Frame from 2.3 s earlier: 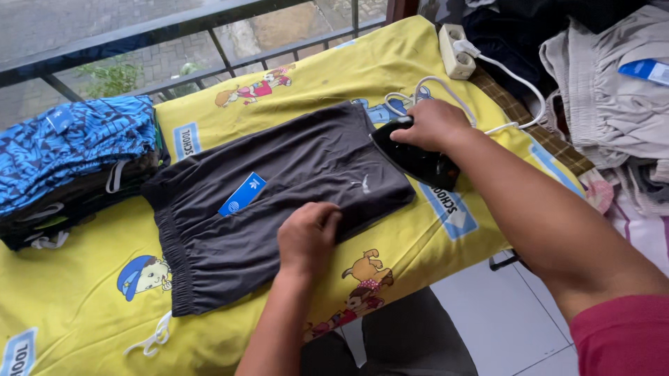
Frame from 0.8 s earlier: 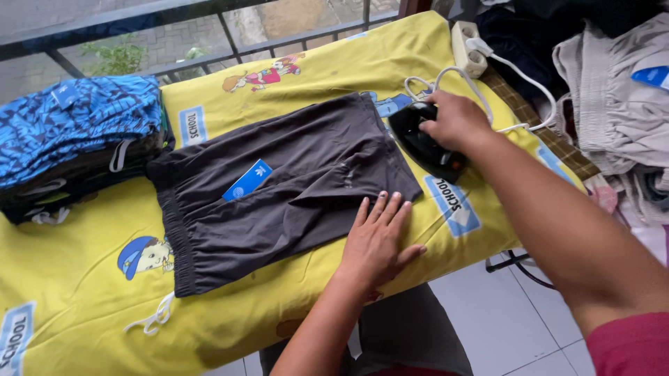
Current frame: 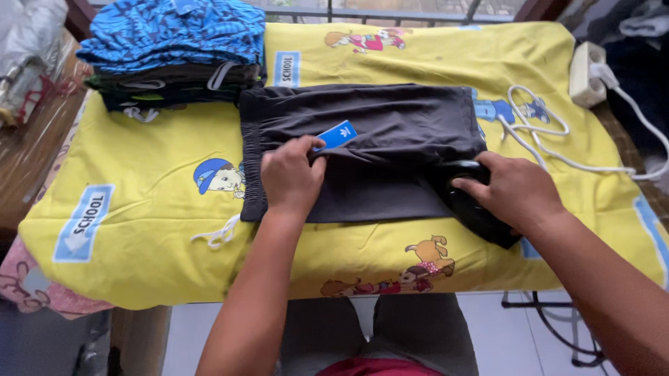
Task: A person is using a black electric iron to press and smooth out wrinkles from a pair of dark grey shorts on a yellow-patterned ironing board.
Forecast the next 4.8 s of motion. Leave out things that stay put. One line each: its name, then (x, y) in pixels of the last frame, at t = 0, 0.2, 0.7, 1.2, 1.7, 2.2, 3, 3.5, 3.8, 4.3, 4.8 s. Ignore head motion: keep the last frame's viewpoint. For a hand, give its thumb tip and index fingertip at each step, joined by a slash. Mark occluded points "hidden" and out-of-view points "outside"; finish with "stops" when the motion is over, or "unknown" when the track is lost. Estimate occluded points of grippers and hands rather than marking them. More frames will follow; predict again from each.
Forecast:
black electric iron: (477, 201) (471, 194) (502, 210) (499, 215) (469, 164) (456, 196) (363, 201) (316, 210) (308, 208) (442, 195) (471, 165)
left hand: (320, 159)/(322, 145) (366, 166)/(363, 179) (406, 176)/(408, 179) (350, 132)/(350, 126) (412, 228)/(409, 195) (349, 267)/(327, 212) (306, 247)/(280, 199) (212, 238)/(230, 211) (301, 234)/(297, 204) (433, 254)/(410, 199) (429, 261)/(412, 210)
right hand: (455, 184)/(480, 171) (453, 182)/(475, 161) (492, 191)/(530, 196) (489, 199)/(514, 190) (453, 134)/(482, 127) (452, 192)/(462, 174) (359, 205)/(367, 183) (314, 222)/(326, 198) (296, 219)/(313, 201) (424, 183)/(452, 175) (458, 137)/(485, 133)

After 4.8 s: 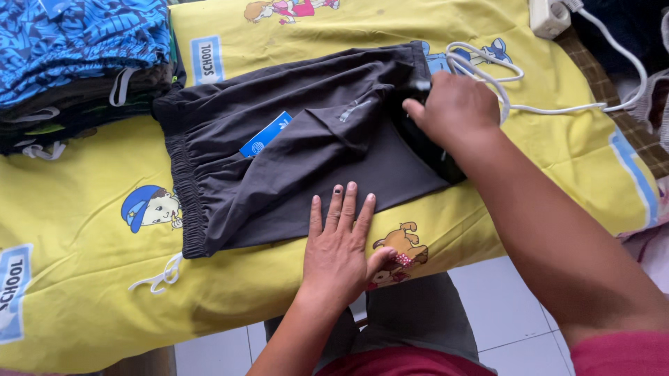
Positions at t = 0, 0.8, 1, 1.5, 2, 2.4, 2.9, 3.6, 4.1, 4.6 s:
black electric iron: (429, 134) (428, 115) (424, 113) (423, 112) (421, 116) (431, 115) (419, 84) (364, 74) (355, 85) (328, 78)
dark grey shorts: (301, 151) (322, 146) (324, 146) (327, 151) (313, 151) (333, 152) (324, 149) (316, 154) (308, 147) (310, 148)
left hand: (397, 252)/(371, 199) (331, 98)/(322, 87) (325, 111)/(296, 125) (356, 127)/(346, 128) (242, 87)/(233, 88) (388, 55)/(375, 52) (335, 66)/(314, 60) (231, 85)/(227, 72) (242, 109)/(242, 109) (220, 107)/(211, 107)
right hand: (409, 105)/(438, 94) (407, 65)/(427, 76) (409, 66)/(427, 80) (407, 62)/(428, 67) (406, 82)/(422, 83) (416, 72)/(437, 77) (405, 42)/(429, 45) (342, 58)/(364, 50) (337, 86)/(351, 76) (307, 78)/(323, 62)

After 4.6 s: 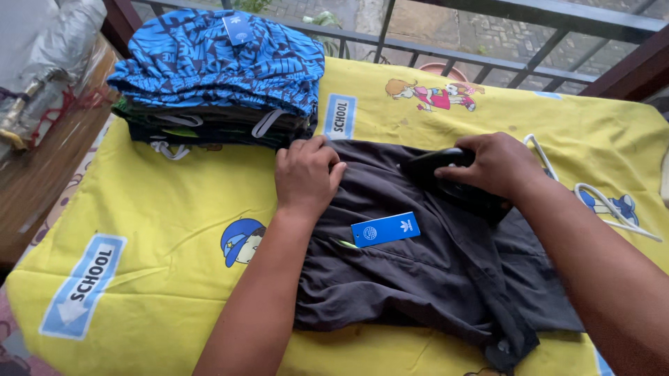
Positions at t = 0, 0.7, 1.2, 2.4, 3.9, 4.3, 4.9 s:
black electric iron: (460, 182) (442, 181) (417, 174) (394, 173) (484, 181) (522, 202) (603, 219)
dark grey shorts: (418, 240) (405, 242) (398, 243) (397, 242) (404, 247) stops
left hand: (341, 168)/(333, 165) (315, 152)/(305, 128) (278, 163)/(281, 134) (293, 166)/(291, 129) (349, 195)/(341, 166) stops
right hand: (442, 176)/(458, 164) (425, 176)/(454, 169) (401, 168)/(422, 154) (382, 171)/(399, 154) (464, 167)/(489, 158) (498, 186)/(523, 177) (591, 190)/(628, 199)

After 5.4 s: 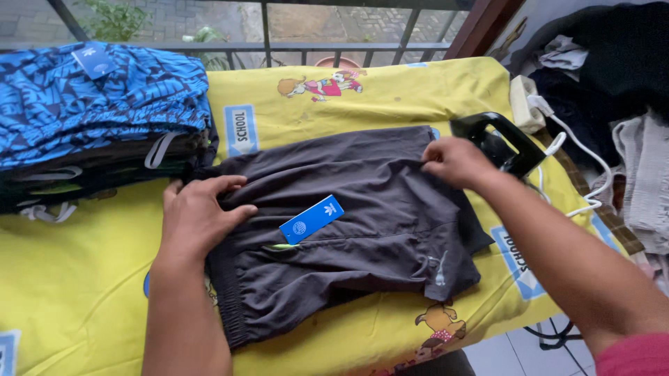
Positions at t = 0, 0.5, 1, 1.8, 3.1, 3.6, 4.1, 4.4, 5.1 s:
dark grey shorts: (340, 228) (340, 222) (341, 222) (342, 225) (270, 234) (354, 223) (376, 224) (378, 223) (370, 212)
left hand: (249, 211)/(245, 182) (234, 186)/(232, 176) (239, 185)/(234, 167) (263, 179)/(255, 155) (232, 236)/(209, 187) (284, 192)/(281, 195) (376, 208)/(328, 171) (335, 201)/(310, 168) (324, 196)/(308, 167)
right hand: (425, 167)/(424, 162) (416, 128)/(427, 121) (467, 214)/(465, 213) (451, 222)/(468, 223) (315, 238)/(328, 207) (400, 214)/(404, 183) (372, 200)/(373, 177) (335, 163)/(333, 121) (395, 289)/(378, 241)

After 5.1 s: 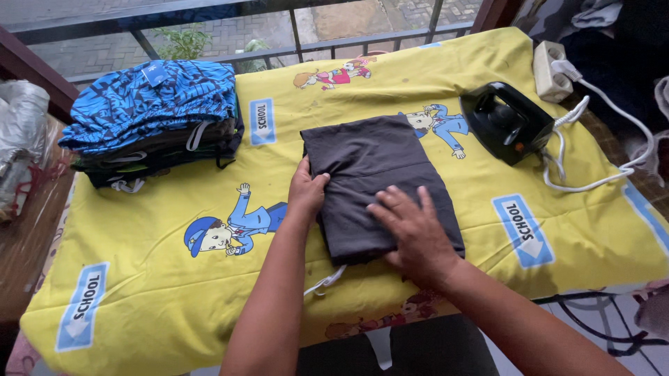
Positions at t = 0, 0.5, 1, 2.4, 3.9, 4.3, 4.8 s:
dark grey shorts: (376, 188) (377, 191) (394, 184) (354, 155) (357, 197) (359, 204) (350, 193)
left hand: (331, 173)/(318, 149) (358, 153)/(352, 136) (335, 155)/(375, 164) (242, 165)/(235, 164) (257, 165)/(249, 179) (231, 137)/(236, 151) (262, 158)/(225, 130)
right hand: (388, 253)/(368, 208) (359, 170)/(376, 139) (381, 116)/(383, 122) (460, 137)/(453, 127) (486, 154)/(478, 137) (422, 126)/(423, 118) (393, 132)/(397, 115)

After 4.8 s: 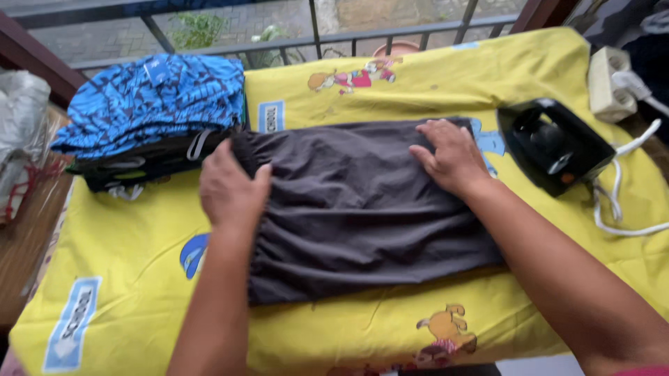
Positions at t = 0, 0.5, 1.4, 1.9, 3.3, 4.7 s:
black electric iron: (553, 145) (553, 145) (553, 145) (534, 146) (434, 148) (426, 234)
left hand: (265, 172)/(225, 141) (357, 230)/(325, 178) (423, 159)/(406, 123) (428, 257)/(404, 205) (422, 265)/(393, 205) (337, 276)/(294, 230)
right hand: (414, 147)/(420, 127) (415, 179)/(433, 136) (421, 218)/(450, 177) (526, 118)/(538, 96) (414, 121)/(426, 103) (421, 227)/(413, 191)

